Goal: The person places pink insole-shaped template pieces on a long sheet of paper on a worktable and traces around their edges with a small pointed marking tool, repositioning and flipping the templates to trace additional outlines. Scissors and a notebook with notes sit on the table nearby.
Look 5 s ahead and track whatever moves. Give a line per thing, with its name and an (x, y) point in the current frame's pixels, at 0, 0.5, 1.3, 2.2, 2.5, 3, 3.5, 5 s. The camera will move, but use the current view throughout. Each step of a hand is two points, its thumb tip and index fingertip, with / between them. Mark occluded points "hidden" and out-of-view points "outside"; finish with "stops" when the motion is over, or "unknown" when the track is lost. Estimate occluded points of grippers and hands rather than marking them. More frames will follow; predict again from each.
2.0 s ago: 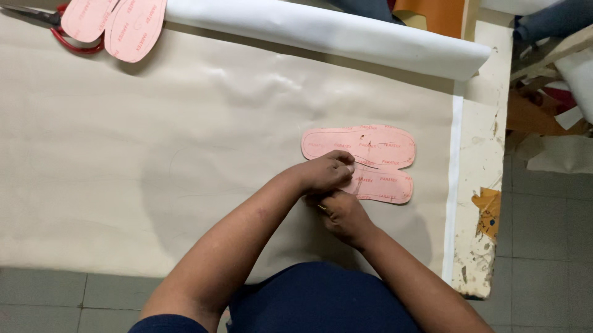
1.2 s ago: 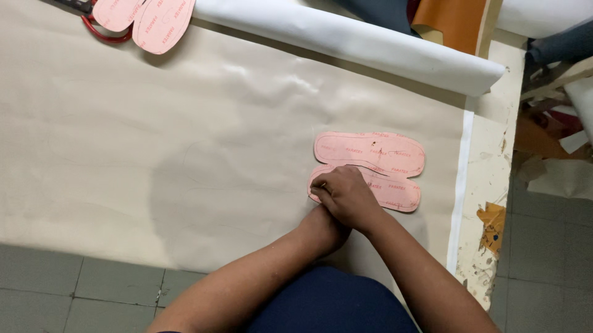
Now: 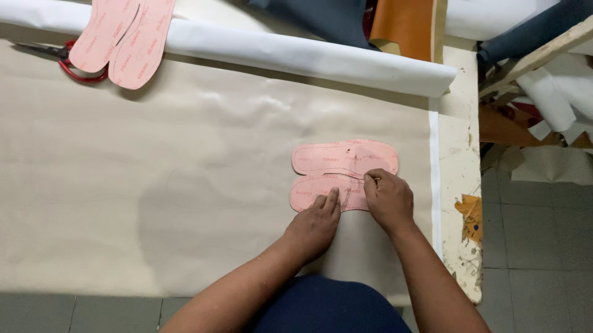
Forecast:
pink insole template pair with dark marks: (345, 175) (347, 178) (258, 220) (248, 221) (246, 220) (247, 221) (248, 222) (257, 235)
thin yellow marking tool: (373, 179) (406, 196) (362, 234) (417, 213) (412, 207) (416, 208) (414, 172) (304, 151)
left hand: (329, 223)/(335, 199) (308, 202)/(304, 184) (207, 244)/(211, 233) (195, 243)/(196, 235) (195, 241)/(196, 233) (195, 244)/(196, 237) (194, 242)/(197, 235) (198, 248)/(202, 242)
right hand: (367, 177)/(368, 176) (401, 196)/(393, 195) (361, 235)/(354, 227) (406, 207)/(402, 203) (401, 202)/(399, 199) (402, 203)/(400, 201) (399, 168)/(401, 167) (290, 154)/(292, 153)

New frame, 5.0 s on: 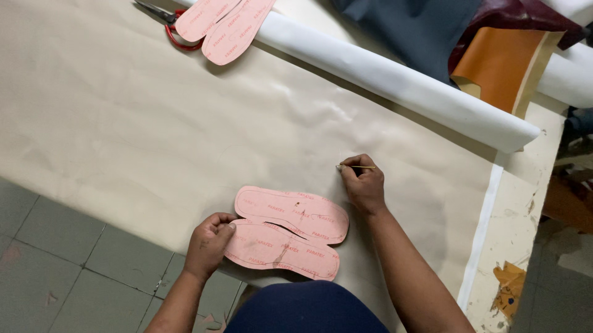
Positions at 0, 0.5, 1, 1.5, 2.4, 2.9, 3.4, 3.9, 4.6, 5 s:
pink insole template pair with dark marks: (287, 232) (258, 220) (202, 200) (203, 198) (112, 235) (89, 183) (75, 153) (60, 117) (53, 116) (48, 114)
thin yellow marking tool: (357, 167) (362, 191) (341, 200) (349, 196) (259, 170) (259, 131) (260, 141) (248, 177) (250, 183) (170, 108)
left hand: (231, 226)/(236, 222) (197, 235)/(205, 228) (170, 245)/(171, 239) (173, 245)/(172, 238) (65, 290)/(74, 280) (29, 224)/(40, 214) (10, 183)/(22, 177) (3, 148)/(5, 141) outside/(2, 138) outside
right hand: (343, 166)/(345, 165) (345, 190)/(346, 187) (329, 201)/(329, 198) (332, 196)/(333, 194) (244, 167)/(248, 162) (247, 125)/(251, 125) (250, 134)/(254, 134) (242, 166)/(244, 167) (243, 173)/(246, 173) (159, 103)/(163, 102)

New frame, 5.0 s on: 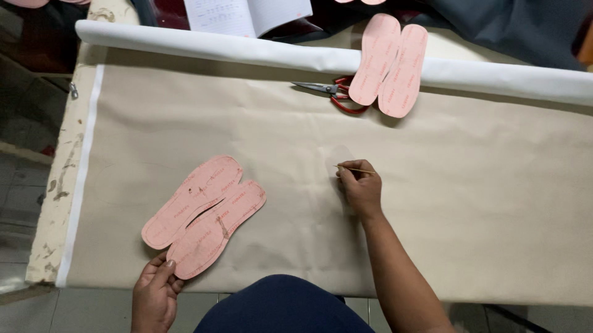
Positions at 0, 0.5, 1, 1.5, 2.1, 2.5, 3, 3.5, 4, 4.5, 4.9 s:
pink insole template pair with dark marks: (206, 216) (203, 215) (204, 215) (203, 215) (115, 213) (113, 214) (110, 215) (111, 214) (115, 214) (211, 244) (307, 157)
thin yellow marking tool: (356, 169) (339, 163) (346, 190) (341, 197) (248, 164) (240, 151) (246, 153) (241, 185) (244, 186) hidden hidden
left hand: (169, 261)/(172, 253) (168, 263)/(172, 254) (169, 261)/(173, 252) (173, 258)/(175, 249) (110, 264)/(109, 258) (113, 266)/(116, 259) (113, 263)/(118, 256) (115, 261)/(119, 256) (117, 260)/(120, 253) (173, 262)/(185, 250) (224, 235)/(225, 216)
right hand: (343, 168)/(343, 166) (328, 161)/(328, 161) (332, 190)/(333, 190) (329, 196)/(329, 194) (237, 166)/(240, 164) (228, 151)/(231, 152) (235, 152)/(237, 153) (229, 185)/(232, 184) (233, 184)/(235, 185) (288, 242)/(286, 235) (355, 223)/(367, 207)

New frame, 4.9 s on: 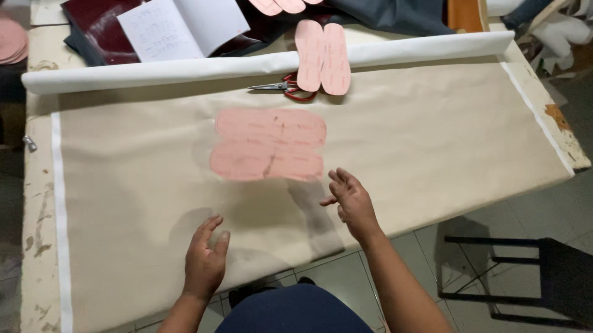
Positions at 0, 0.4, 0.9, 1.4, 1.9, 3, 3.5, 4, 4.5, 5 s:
pink insole template pair with dark marks: (270, 144) (270, 144) (270, 144) (270, 144) (270, 144) (270, 144) (275, 142) (249, 151) stops
clean pink insole template pair: (323, 57) (323, 57) (323, 57) (323, 57) (323, 57) (323, 57) (323, 57) (337, 76) (319, 174) (319, 174)
red-handled scissors: (285, 87) (285, 87) (285, 87) (285, 87) (285, 87) (285, 87) (285, 87) (285, 87) (285, 87) (295, 119)
long beige sheet with white rolled end: (292, 162) (295, 164) (301, 170) (305, 160) (307, 158) (315, 152) (307, 153) (307, 153) (299, 162) (277, 122)
left hand: (225, 234)/(220, 219) (246, 246)/(233, 221) (249, 276)/(237, 247) (262, 238)/(250, 211) (261, 251)/(249, 223) (292, 239)/(278, 205) (238, 207)/(243, 203) (218, 214)/(224, 211) (206, 223)/(213, 223) (207, 232)/(212, 231)
right hand: (335, 185)/(340, 173) (402, 191)/(413, 178) (414, 220)/(422, 205) (423, 202)/(416, 216) (436, 197)/(426, 207) (412, 193)/(410, 193) (323, 155)/(327, 147) (367, 113)/(370, 108) (354, 109)/(353, 115) (313, 131)/(312, 116)

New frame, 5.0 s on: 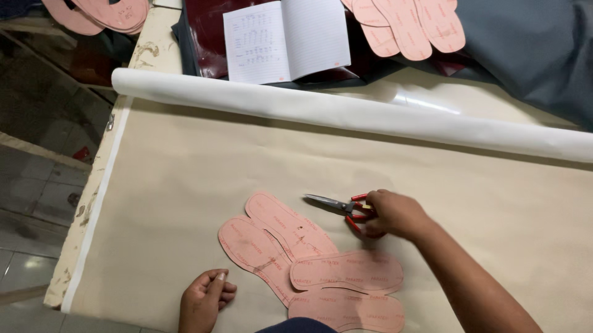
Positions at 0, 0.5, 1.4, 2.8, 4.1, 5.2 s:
pink insole template pair with dark marks: (275, 244) (275, 244) (278, 239) (112, 222) (301, 28) (285, 61)
clean pink insole template pair: (347, 291) (347, 291) (346, 288) (373, 217) (195, 194) (164, 182)
red-handled scissors: (349, 208) (378, 138) (381, 116) stops
thin yellow marking tool: hidden hidden (404, 260) (442, 257) (383, 120) (179, 239)
left hand: (221, 275)/(227, 272) (221, 275)/(228, 276) (247, 254)/(232, 233) (112, 277)/(112, 264) (169, 240)/(174, 222) (148, 247)/(140, 205)
right hand: (366, 224)/(373, 203) (397, 150)/(400, 138) (379, 281)/(396, 250) (421, 251)/(422, 242) (366, 102)/(363, 99) (170, 254)/(165, 230)

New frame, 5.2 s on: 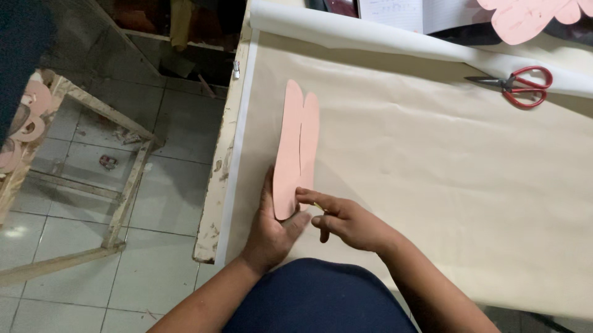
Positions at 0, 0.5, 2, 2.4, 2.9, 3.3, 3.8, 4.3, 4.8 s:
clean pink insole template pair: (297, 148) (315, 144) (311, 157) (309, 159) (308, 159) (308, 158) (308, 160) (312, 160) (310, 154)
thin yellow marking tool: (318, 206) (398, 176) (373, 179) (374, 182) (371, 183) (373, 183) (371, 183) (366, 183) (287, 176)
left hand: (301, 214)/(281, 171) (259, 177)/(269, 175) (259, 185)/(254, 166) (256, 188)/(258, 159) (259, 191)/(260, 161) (259, 190)/(260, 162) (258, 190)/(260, 162) (293, 190)/(300, 178) (326, 211)/(322, 195)
right hand: (315, 221)/(297, 197) (399, 161)/(378, 160) (360, 185)/(366, 169) (357, 194)/(364, 175) (354, 199)/(361, 174) (354, 198)/(362, 174) (353, 199)/(361, 177) (356, 198)/(364, 177) (286, 179)/(286, 177)

